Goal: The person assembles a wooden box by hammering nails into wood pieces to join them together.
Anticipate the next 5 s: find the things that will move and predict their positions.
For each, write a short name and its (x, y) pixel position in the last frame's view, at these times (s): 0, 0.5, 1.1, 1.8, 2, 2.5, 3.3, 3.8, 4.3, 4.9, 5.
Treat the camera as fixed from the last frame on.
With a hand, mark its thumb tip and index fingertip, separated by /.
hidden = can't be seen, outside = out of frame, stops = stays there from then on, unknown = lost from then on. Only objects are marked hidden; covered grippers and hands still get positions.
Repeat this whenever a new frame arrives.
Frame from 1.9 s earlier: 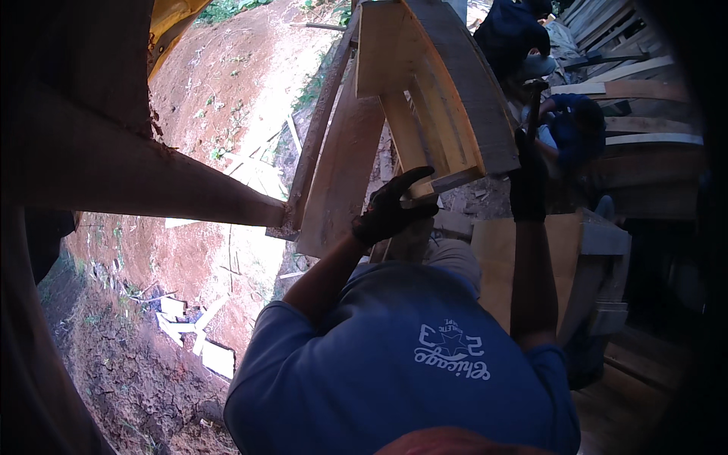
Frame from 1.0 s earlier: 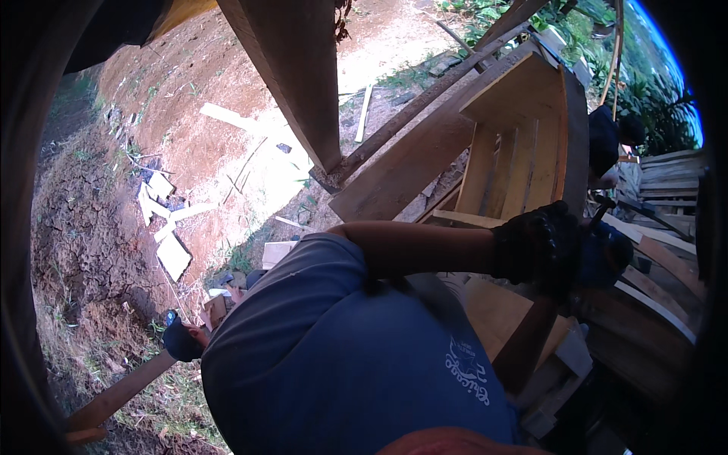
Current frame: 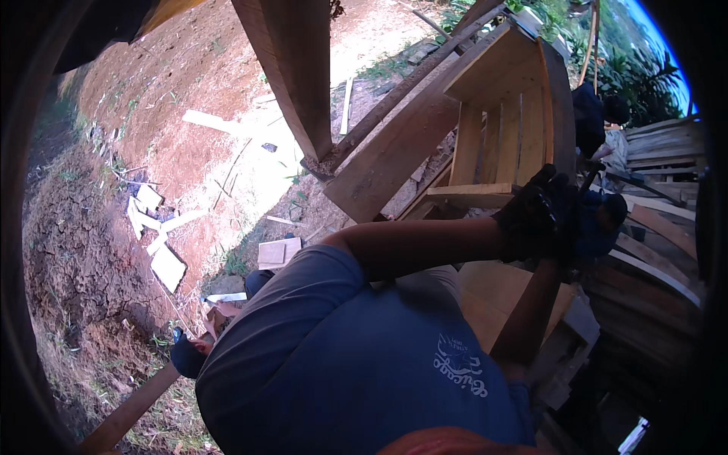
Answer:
slatted wooden box: (512, 125) (518, 135) (536, 127) (552, 131) (554, 137) (548, 139) (555, 143) (541, 138) (522, 124) (530, 124) (535, 126)
dark hammer: (586, 184) (585, 192) (577, 190) (570, 176) (577, 185) (573, 177) (569, 173) (570, 183) (570, 172) (568, 185) (574, 183)
left hand: (557, 217)/(568, 198) (560, 212)/(571, 189) (550, 231)/(573, 205) (541, 217)/(562, 198) (552, 224)/(570, 204) (530, 204)/(530, 159) (528, 190)/(522, 162) (530, 194)/(525, 168) (516, 192)/(517, 187) (528, 203)/(527, 192) (523, 205)/(523, 189)
right hand: (555, 214)/(571, 198) (556, 212)/(566, 197) (559, 200)/(567, 183) (549, 185)/(551, 175) (562, 189)/(552, 190) (553, 186)/(549, 186) (547, 189)/(551, 179) (557, 188)/(552, 180) (545, 195)/(561, 176) (553, 197)/(564, 181) (553, 198)/(565, 182)

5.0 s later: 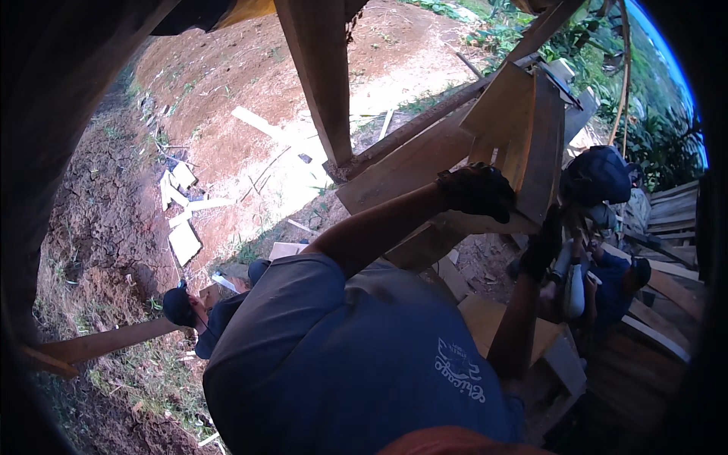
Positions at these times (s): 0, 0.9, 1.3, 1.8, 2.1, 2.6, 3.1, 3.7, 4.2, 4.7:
slatted wooden box: (523, 148) (523, 154) (524, 154) (525, 155) (523, 153) (508, 142) (503, 139) (506, 140) stops
dark hammer: (564, 207) (559, 196) (556, 194) (558, 193) (557, 192) (542, 177) (537, 170) (539, 170) (537, 168) (542, 172)
left hand: (503, 218)/(507, 204) (480, 206)/(488, 193) (492, 209)/(493, 187) (489, 207)/(487, 186) (486, 206)/(484, 185) (470, 197)/(464, 182) (461, 193)/(453, 178) (461, 192)/(454, 177) (465, 193)/(460, 178) (470, 196)/(467, 179)
right hand: (542, 221)/(555, 206) (534, 208)/(537, 199) (531, 203)/(534, 199) (532, 205)/(537, 196) (531, 204)/(538, 196) (515, 193)/(520, 184) (510, 185)/(513, 180) (513, 184)/(516, 183) (514, 183)/(516, 183) (517, 190)/(518, 188)

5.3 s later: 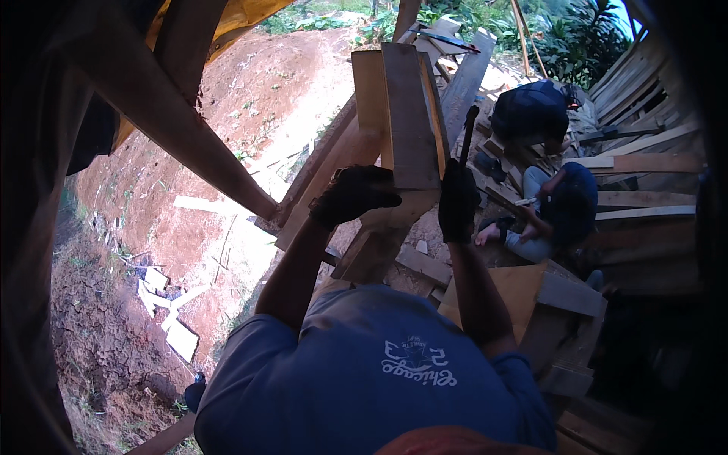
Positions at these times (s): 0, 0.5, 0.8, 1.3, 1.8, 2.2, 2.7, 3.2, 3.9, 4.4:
dark hammer: (466, 142) (476, 149) (487, 152) (487, 151) (475, 148) (473, 147) (470, 147) (471, 147) (465, 143) (461, 145)
left hand: (390, 204)/(393, 188) (403, 201)/(407, 192) (419, 192)/(422, 184) (394, 221)/(389, 186) (392, 208)/(393, 194) (385, 208)/(387, 183) (406, 202)/(403, 180) (409, 200)/(404, 183) (408, 198)/(398, 180) (413, 199)/(399, 189)
right hand: (449, 173)/(449, 164) (461, 174)/(461, 162) (480, 182)/(478, 166) (475, 184)/(478, 162) (465, 180)/(464, 172) (458, 179)/(458, 164) (453, 178)/(454, 170) stops

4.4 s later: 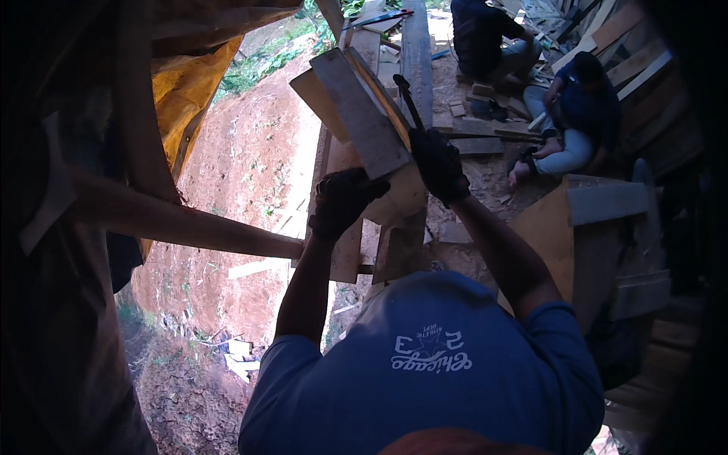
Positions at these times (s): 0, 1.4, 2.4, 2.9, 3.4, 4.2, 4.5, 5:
slatted wooden box: (359, 125) (365, 115) (395, 143) (399, 153) stops
dark hammer: (413, 111) (431, 106) (581, 200) (600, 240) (598, 248) stops
left hand: (387, 186)/(374, 183) (433, 122)/(426, 104) (414, 133)/(423, 124) (408, 129)/(408, 120) (410, 124)/(410, 115) (405, 126)/(404, 118) stops
right hand: (421, 149)/(415, 136) (441, 137)/(435, 128) (570, 231)/(576, 237) (585, 263)/(593, 271) (593, 356)/(600, 359) (598, 364)/(614, 358) (597, 354)/(612, 348) (605, 344)/(619, 340)

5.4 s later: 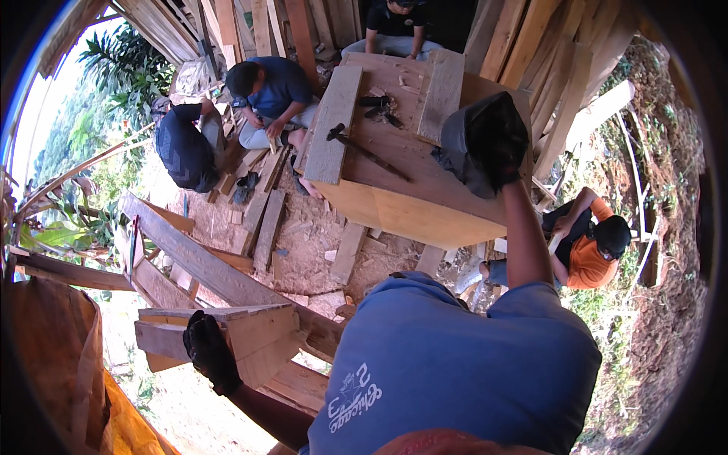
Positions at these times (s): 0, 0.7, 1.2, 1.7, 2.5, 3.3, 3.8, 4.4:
slatted wooden box: (221, 341) (219, 342) (220, 338) (222, 339) (221, 331) (202, 359) stops
left hand: (207, 321)/(204, 318) (208, 321)/(204, 318) (208, 320)/(203, 316) (208, 321)/(205, 318) (208, 317)/(205, 314) (187, 337)/(187, 323) (197, 331)/(190, 322) (196, 335)/(192, 325)
right hand: (482, 137)/(483, 120) (502, 156)/(500, 143) (517, 138)/(516, 125) (508, 159)/(502, 145) (524, 165)/(519, 149) (211, 311)/(205, 313) (202, 316)/(195, 314) (208, 320)/(203, 321)

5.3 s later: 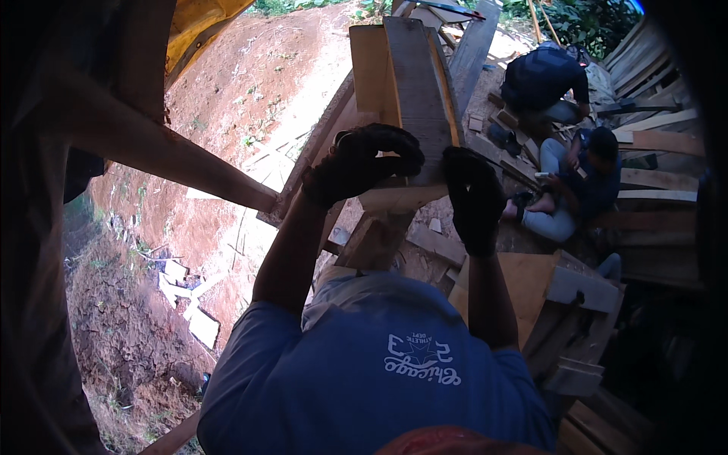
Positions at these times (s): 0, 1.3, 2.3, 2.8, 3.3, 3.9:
left hand: (405, 168)/(417, 156) (409, 171)/(416, 165) (384, 178)/(404, 151) (410, 172)/(416, 160) (403, 172)/(412, 165) (400, 164)/(405, 158)
right hand: (454, 171)/(455, 156) (449, 179)/(451, 172) (446, 184)/(450, 173) (446, 179)/(450, 171) (447, 172)/(450, 160) (447, 168)/(448, 159)

